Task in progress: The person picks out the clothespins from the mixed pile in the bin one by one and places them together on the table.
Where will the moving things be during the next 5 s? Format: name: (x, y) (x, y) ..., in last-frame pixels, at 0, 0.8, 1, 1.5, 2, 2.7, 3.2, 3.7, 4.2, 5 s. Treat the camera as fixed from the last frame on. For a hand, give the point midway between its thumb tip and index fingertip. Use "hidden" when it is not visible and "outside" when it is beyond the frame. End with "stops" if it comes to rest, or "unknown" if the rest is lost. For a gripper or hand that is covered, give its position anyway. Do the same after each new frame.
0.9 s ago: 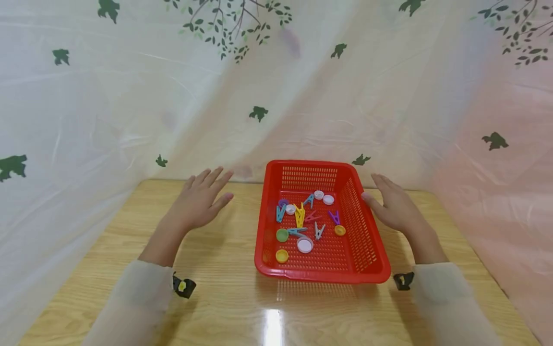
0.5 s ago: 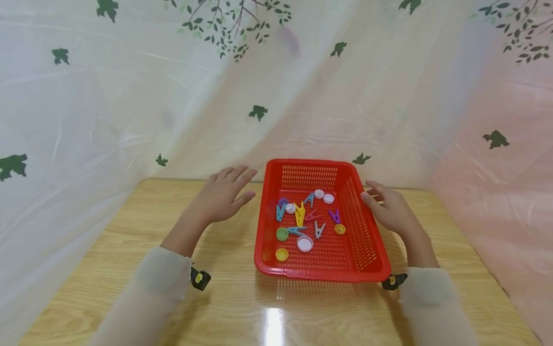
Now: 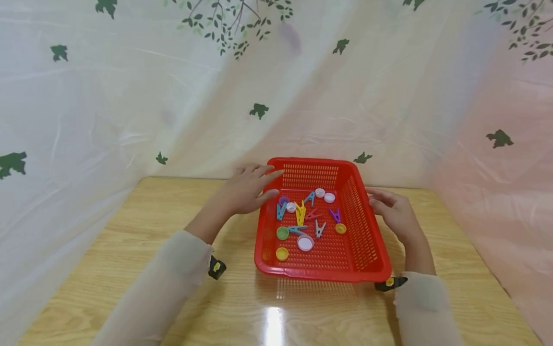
yellow clothespin: (301, 217) (301, 217) (301, 217) (301, 217) (301, 217) (304, 221) (306, 222) (311, 207) (296, 181) (225, 175)
left hand: (281, 184) (307, 197) (311, 203) (308, 212) (303, 215) (304, 217) (303, 223) (308, 210) (292, 185) (223, 182)

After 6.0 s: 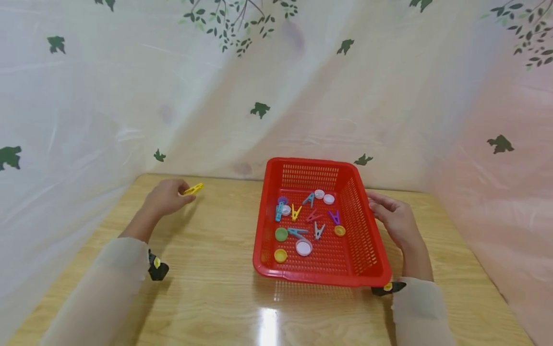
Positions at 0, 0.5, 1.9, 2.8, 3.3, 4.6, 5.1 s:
yellow clothespin: (194, 189) (184, 191) (181, 194) stops
left hand: (193, 194) (184, 197) (181, 201) (245, 167) (283, 182) (300, 235) (303, 235)

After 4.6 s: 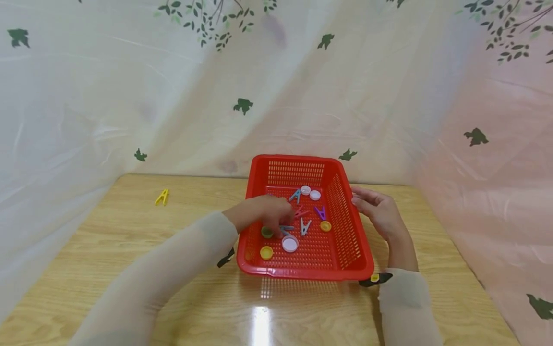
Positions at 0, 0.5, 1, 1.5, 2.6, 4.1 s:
light blue clothespin: (286, 230) (288, 228) (294, 213) (293, 198) (257, 188) (197, 184)
left hand: (287, 232) (289, 232) (298, 217) (297, 201) (258, 188) (194, 190)

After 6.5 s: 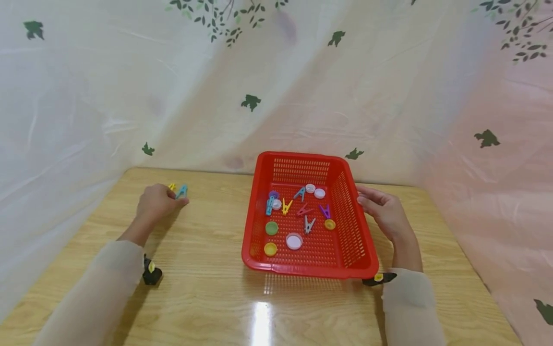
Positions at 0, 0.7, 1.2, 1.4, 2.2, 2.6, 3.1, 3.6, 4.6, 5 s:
left hand: (182, 202) (196, 178) (221, 170) (233, 169) (283, 183) (297, 196) (308, 210) (312, 225) (305, 223) (308, 219)

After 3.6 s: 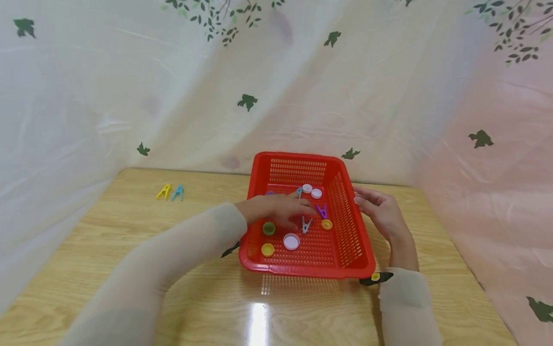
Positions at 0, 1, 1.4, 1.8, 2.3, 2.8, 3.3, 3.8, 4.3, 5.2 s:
gray clothespin: (306, 225) (305, 221) (309, 216) (307, 207) (296, 196) (274, 182) (243, 170) (209, 174) (192, 181) (194, 190)
left hand: (308, 225) (302, 222) (304, 219) (303, 210) (291, 200) (270, 187) (242, 176) (210, 180) (194, 190) (196, 195)

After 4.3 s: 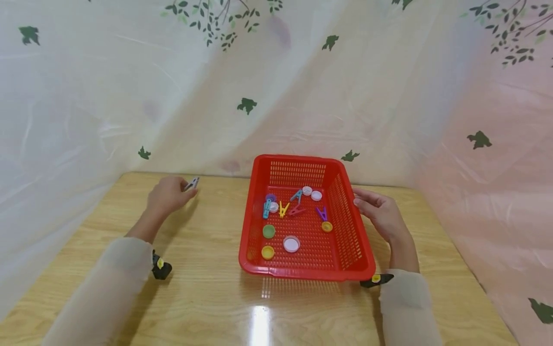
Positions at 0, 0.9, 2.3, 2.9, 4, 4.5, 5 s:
gray clothespin: (192, 184) (194, 193) stops
left hand: (194, 192) (196, 197) (193, 168) (220, 163) (268, 178) (287, 186) (294, 197)

